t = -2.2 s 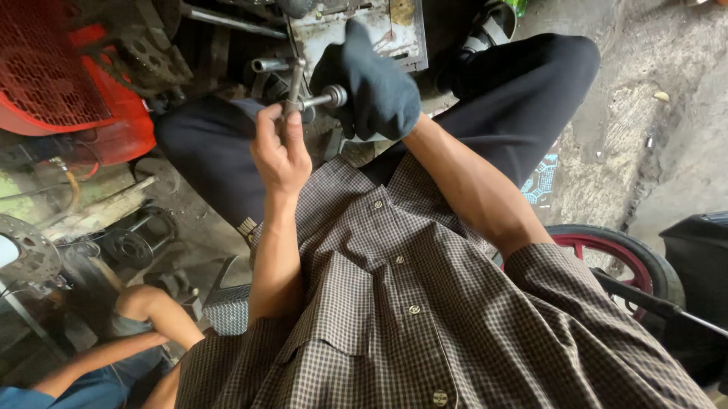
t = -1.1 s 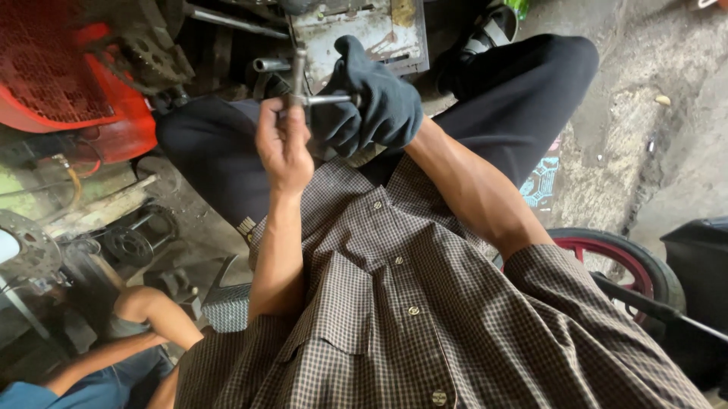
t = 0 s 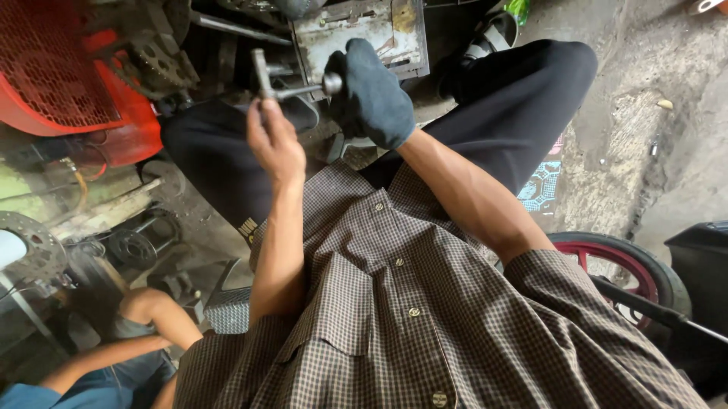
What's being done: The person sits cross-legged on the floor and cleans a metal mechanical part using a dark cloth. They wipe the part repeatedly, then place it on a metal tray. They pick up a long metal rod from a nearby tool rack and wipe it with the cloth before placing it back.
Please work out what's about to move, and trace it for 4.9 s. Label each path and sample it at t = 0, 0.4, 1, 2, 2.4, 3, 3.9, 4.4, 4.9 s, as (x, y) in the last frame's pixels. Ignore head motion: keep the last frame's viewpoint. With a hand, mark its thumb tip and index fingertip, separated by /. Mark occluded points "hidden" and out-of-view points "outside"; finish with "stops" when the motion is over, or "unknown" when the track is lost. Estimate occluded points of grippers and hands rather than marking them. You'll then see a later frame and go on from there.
metal T-handle tool: (282, 93) (270, 96) (271, 105) (300, 101) (266, 93) (283, 95) (306, 97) (307, 96) (306, 102)
left hand: (268, 105)/(278, 104) (252, 104)/(267, 115) (255, 111)/(267, 129) (290, 112)/(287, 101) (253, 104)/(264, 99) (271, 108)/(262, 93) (304, 108)/(297, 96) (308, 106)/(299, 92) (301, 111)/(299, 98)
right hand: (332, 94)/(342, 63) (345, 91)/(340, 72) (348, 98)/(346, 80) (337, 84)/(342, 69) (344, 105)/(341, 73) (329, 100)/(333, 81) (336, 107)/(340, 79) (345, 102)/(339, 86) (352, 100)/(345, 77)

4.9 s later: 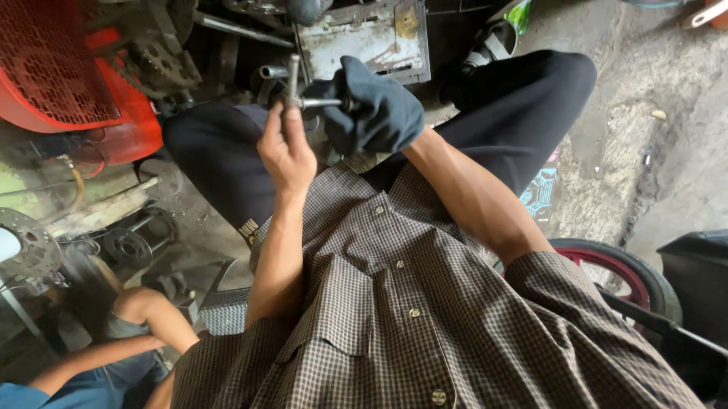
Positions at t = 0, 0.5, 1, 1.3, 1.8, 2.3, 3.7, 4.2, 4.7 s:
metal T-handle tool: (300, 102) (294, 103) (319, 111) (317, 109) (325, 107) (332, 124) (309, 109) (294, 103) (298, 100)
dark blue-grey cloth: (373, 110) (376, 103) (355, 140) (333, 120) (334, 111) (343, 105) (352, 132) (329, 90) (339, 96)
left hand: (294, 111)/(293, 98) (286, 108)/(286, 99) (316, 119)/(309, 111) (304, 111)/(300, 127) (313, 113)/(311, 125) (317, 127)/(309, 138) (328, 118)/(327, 108) (311, 108)/(318, 110) (296, 103)/(307, 105)
right hand: (346, 102)/(340, 79) (349, 101)/(353, 94) (344, 137)/(331, 125) (330, 137)/(331, 128) (334, 121)/(326, 111) (345, 126)/(332, 120) (342, 105)/(340, 123) (333, 118)/(340, 101) (331, 104)/(351, 107)

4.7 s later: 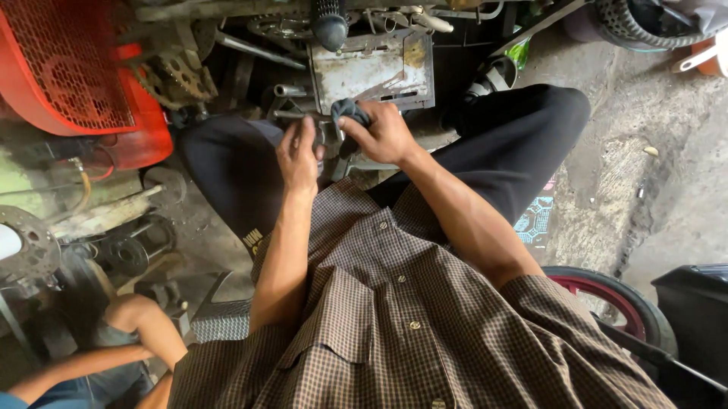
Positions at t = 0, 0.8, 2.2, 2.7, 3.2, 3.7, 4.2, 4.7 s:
metal T-handle tool: (309, 117) (296, 117) (293, 121) (313, 128) (334, 132) (345, 147) (345, 148) (357, 172)
dark blue-grey cloth: (349, 116) (357, 111) (346, 135) (357, 109) (345, 138) (343, 130) (349, 137) (351, 122)
left hand: (308, 120)/(318, 122) (288, 123)/(297, 117) (324, 136)/(328, 138) (336, 144)/(336, 142) (344, 156)/(332, 152) (350, 172)/(340, 170) (353, 174)/(343, 168) (362, 187)/(353, 177)
right hand: (341, 123)/(359, 127) (350, 122)/(357, 115) (337, 141)/(339, 137) (361, 107)/(354, 123) (346, 147)/(340, 139) (349, 134)/(340, 128) (346, 147)/(342, 140) (347, 125)/(355, 129)

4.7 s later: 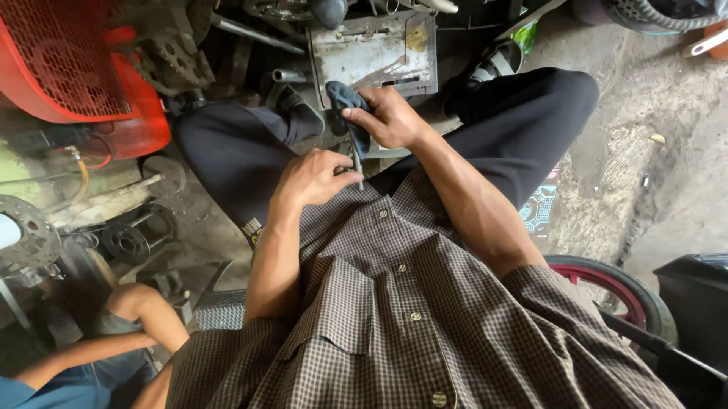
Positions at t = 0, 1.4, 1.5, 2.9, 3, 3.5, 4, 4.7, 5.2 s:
metal T-handle tool: (356, 162) (340, 163) (339, 159) (310, 110) (312, 110) (317, 103) (317, 107) (318, 107) (310, 98)
dark blue-grey cloth: (349, 111) (353, 129) (350, 134) (348, 122) (351, 130) (345, 123) (336, 127) (332, 146) (318, 116)
left hand: (361, 178)/(352, 168) (339, 170)/(334, 155) (336, 168)/(333, 154) (312, 114)/(321, 103) (316, 117)/(324, 105) (322, 112)/(330, 105) (323, 115)/(331, 103) (326, 120)/(331, 111) (319, 105)/(331, 107)
right hand: (346, 114)/(354, 118) (349, 128)/(353, 126) (348, 128)/(347, 125) (347, 119)/(348, 117) (340, 130)/(346, 131) (367, 115)/(350, 117) (330, 132)/(343, 132) (338, 122)/(330, 126) (326, 136)/(328, 123)

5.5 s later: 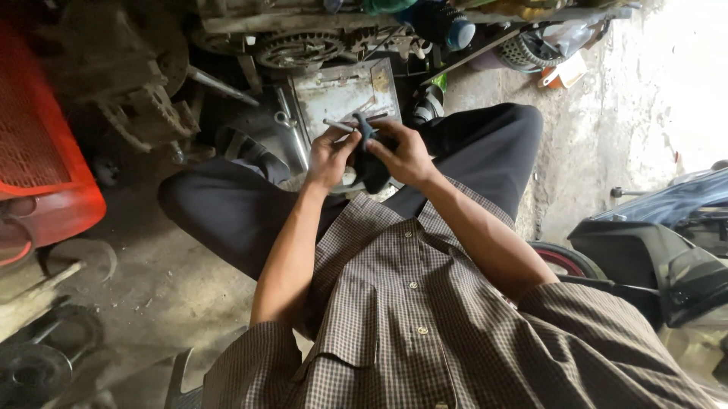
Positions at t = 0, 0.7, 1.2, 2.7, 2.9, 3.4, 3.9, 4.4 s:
metal T-handle tool: (344, 128) (340, 129) (349, 133) (358, 144) (363, 159) (364, 167) (339, 131) (340, 142)
dark blue-grey cloth: (370, 155) (375, 132) (377, 162) (385, 126) (364, 134) (369, 123) (374, 139) (365, 138)
left hand: (357, 135)/(360, 129) (338, 123)/(349, 127) (350, 131)/(359, 131) (387, 178)/(362, 132) (387, 180)/(365, 151) (395, 186)/(361, 134) (328, 138)/(339, 123) (331, 141)/(349, 135)
right hand: (371, 141)/(373, 126) (382, 144)/(384, 130) (385, 143)/(380, 145) (409, 105)/(388, 97) (381, 129)/(368, 121) (376, 119)/(365, 127) (403, 113)/(376, 118) (365, 146)/(375, 141)

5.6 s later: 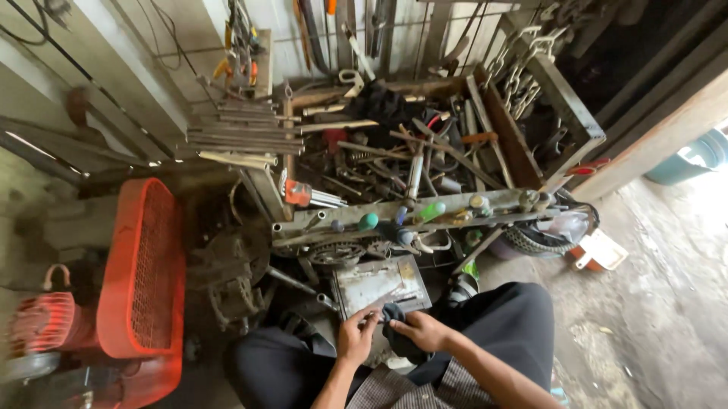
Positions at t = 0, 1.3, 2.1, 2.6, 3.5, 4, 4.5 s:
metal T-handle tool: (371, 319) (397, 315) (385, 320) (393, 315) (388, 303) (407, 296) (407, 298)
dark blue-grey cloth: (400, 333) (420, 330) (411, 320) (416, 307) (417, 300) (408, 306) (416, 309)
left hand: (377, 315)/(378, 310) (411, 316)/(406, 311) (397, 317)/(394, 313) (361, 308)/(387, 303) (387, 305)/(384, 299) (411, 300)/(404, 295) (409, 301)/(402, 298)
right hand: (392, 324)/(396, 335) (405, 315)/(400, 326) (409, 305)/(407, 314) (419, 284)/(408, 297) (423, 279)/(412, 291) (408, 298)/(400, 301) (425, 279)/(408, 287)

